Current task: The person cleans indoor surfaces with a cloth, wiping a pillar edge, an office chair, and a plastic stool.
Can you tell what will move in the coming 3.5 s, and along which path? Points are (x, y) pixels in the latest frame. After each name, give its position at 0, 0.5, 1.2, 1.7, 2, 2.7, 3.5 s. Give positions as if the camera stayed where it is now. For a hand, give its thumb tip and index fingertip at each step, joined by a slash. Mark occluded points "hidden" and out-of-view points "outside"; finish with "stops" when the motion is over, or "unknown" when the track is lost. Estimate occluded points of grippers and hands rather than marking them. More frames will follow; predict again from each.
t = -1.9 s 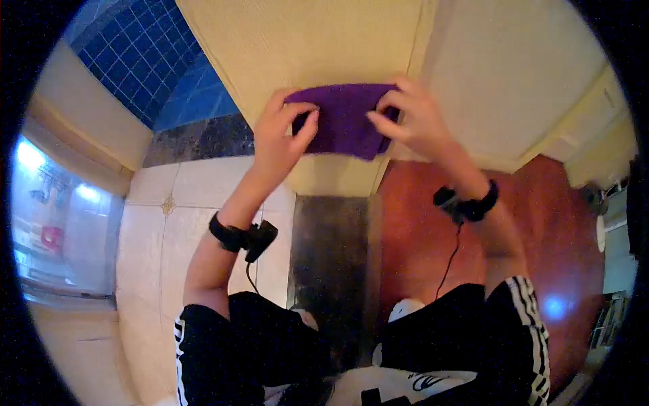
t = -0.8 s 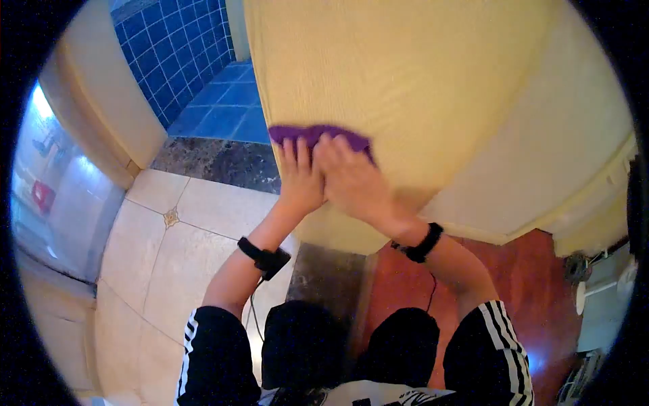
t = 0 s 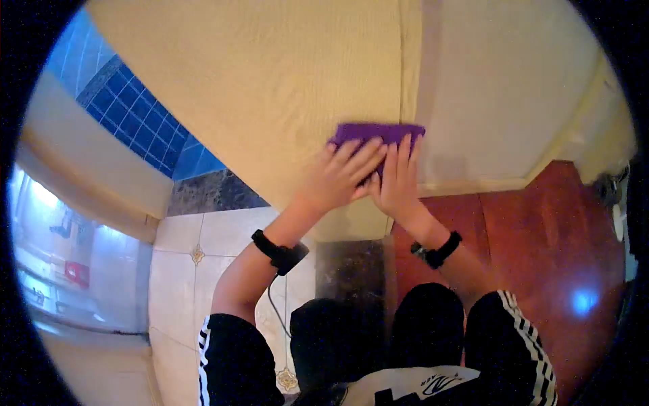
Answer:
purple cleaning cloth: (377, 140) (266, 32) outside hidden hidden hidden hidden
left hand: (371, 179)/(379, 148) (294, 85)/(258, 45) outside unknown
right hand: (375, 173)/(388, 145) (281, 78)/(257, 30) outside unknown

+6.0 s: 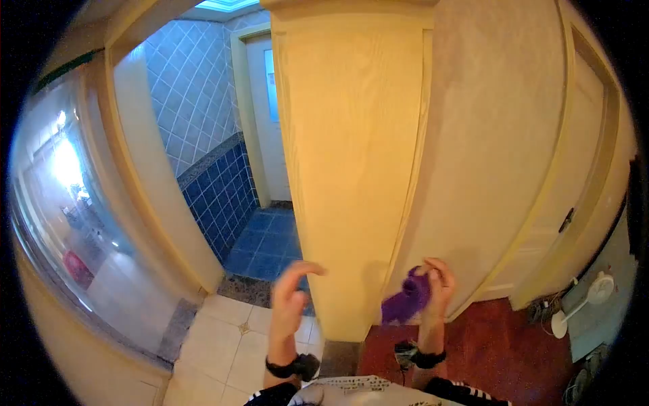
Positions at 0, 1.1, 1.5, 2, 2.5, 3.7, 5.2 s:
purple cleaning cloth: hidden (322, 272) (304, 196) (294, 196) (301, 200) hidden hidden
left hand: (307, 300)/(312, 277) (303, 271)/(294, 253) (290, 209)/(292, 192) (296, 206)/(296, 191) (300, 202)/(294, 193) unknown

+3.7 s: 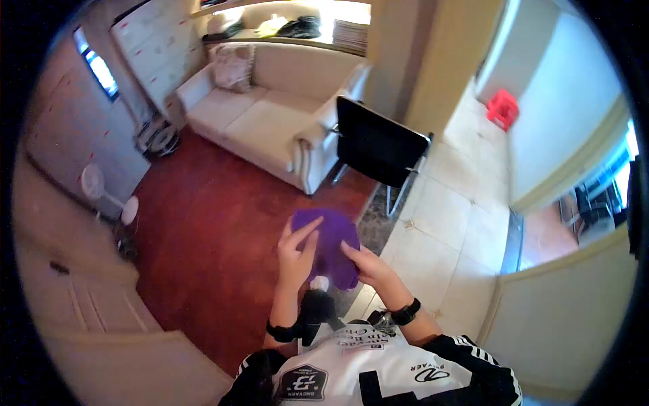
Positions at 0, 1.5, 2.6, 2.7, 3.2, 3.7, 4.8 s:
purple cleaning cloth: (328, 247) (424, 137) (339, 95) (338, 92) (337, 95) (340, 98) (341, 114)
left hand: (314, 229)/(315, 215) (398, 116)/(397, 117) (329, 90)/(337, 97) (328, 93)/(335, 99) (333, 95)/(339, 95) (335, 101)/(340, 104) (335, 115)/(337, 114)
right hand: (344, 242)/(330, 237) (419, 151)/(415, 132) (337, 102)/(335, 93) (340, 98)/(337, 92) (330, 103)/(332, 105) (343, 102)/(339, 91) (343, 105)/(340, 96)

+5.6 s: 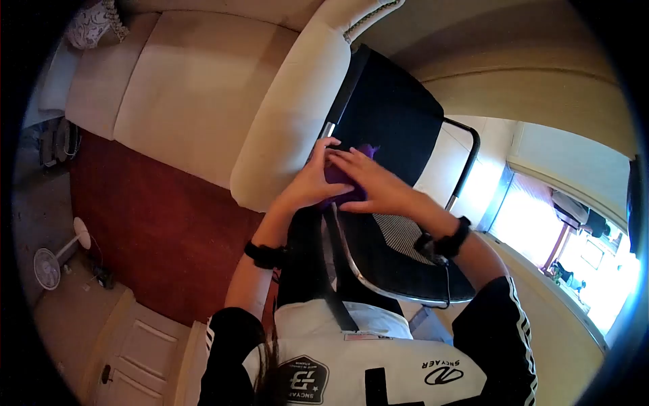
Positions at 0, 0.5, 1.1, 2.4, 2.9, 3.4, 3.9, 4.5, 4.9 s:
purple cleaning cloth: (345, 176) (332, 136) (324, 132) (328, 159) (340, 143) (341, 131) (324, 151) (318, 148) (315, 151)
left hand: (349, 186)/(337, 143) (329, 163)/(316, 161) (332, 173)/(321, 180) (333, 183)/(335, 190) (332, 183)/(334, 193) (332, 181)/(335, 192) (342, 194)/(343, 194) (334, 189)/(335, 198) (338, 217)/(325, 199)
right hand: (348, 194)/(338, 157) (335, 143)/(339, 121) (331, 139)/(322, 129) (316, 155)/(313, 156) (336, 140)/(338, 142) (341, 136)/(341, 127) (308, 170)/(317, 164) (304, 174)/(309, 168) (316, 173)/(308, 169)

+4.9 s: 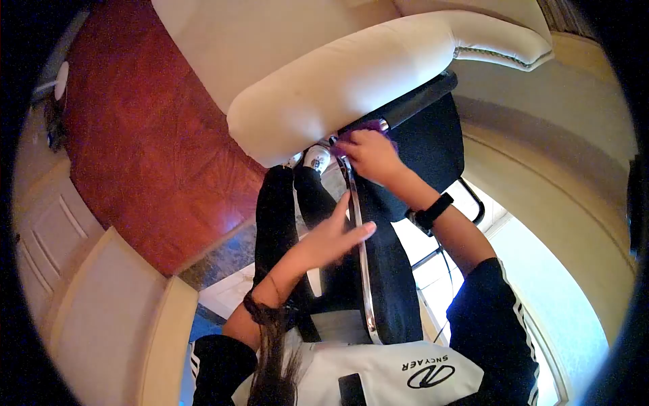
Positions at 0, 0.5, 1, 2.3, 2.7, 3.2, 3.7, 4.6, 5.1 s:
purple cleaning cloth: (365, 136) (378, 162) (358, 155) (368, 163) (369, 185) (414, 312) (424, 340) (415, 274) (422, 286)
left hand: (370, 227)/(351, 194) (371, 254)/(372, 233) (362, 242)/(371, 226) (373, 234)/(376, 193) (331, 202)/(338, 183) (404, 310)/(425, 279) (412, 341)/(426, 320) (423, 342)/(428, 333) (429, 336)/(440, 327)
right hand: (350, 158)/(345, 148) (386, 148)/(381, 149) (364, 165)/(359, 160) (376, 179)/(357, 164) (376, 217)/(363, 210) (393, 355)/(380, 345) (401, 364)/(398, 358) (405, 286)/(402, 285) (428, 287)/(433, 279)

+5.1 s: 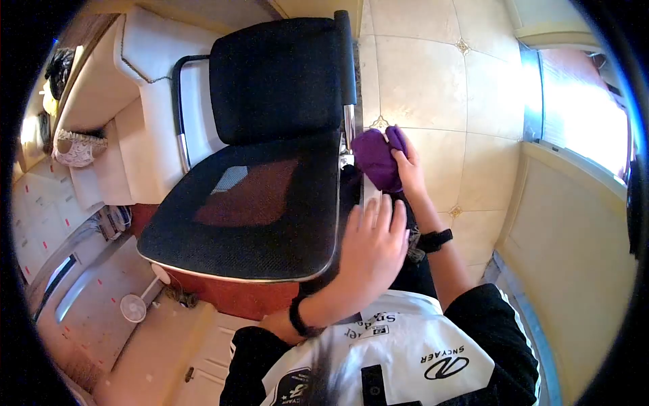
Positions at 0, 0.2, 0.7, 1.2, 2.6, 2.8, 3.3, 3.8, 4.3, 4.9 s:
purple cleaning cloth: (379, 157) (369, 131) (341, 115) (334, 129) (338, 135) (338, 139) (364, 107) (349, 69) (338, 41) (356, 27)
left hand: (400, 229)/(397, 198) (399, 186)/(385, 155) (346, 152)/(351, 152) (339, 159)/(342, 166) (336, 159)/(341, 164) (338, 158)/(344, 164) (347, 149)/(365, 158) (354, 125)/(358, 124) (345, 79)/(334, 80) (345, 89)/(338, 88)
right hand: (391, 149)/(387, 134) (372, 136)/(371, 136) (334, 125)/(348, 115) (340, 117)/(330, 119) (336, 144)/(342, 128) (335, 140)/(334, 134) (364, 95)/(357, 99) (351, 52)/(341, 55) (340, 20)/(335, 32) (357, 14)/(349, 22)

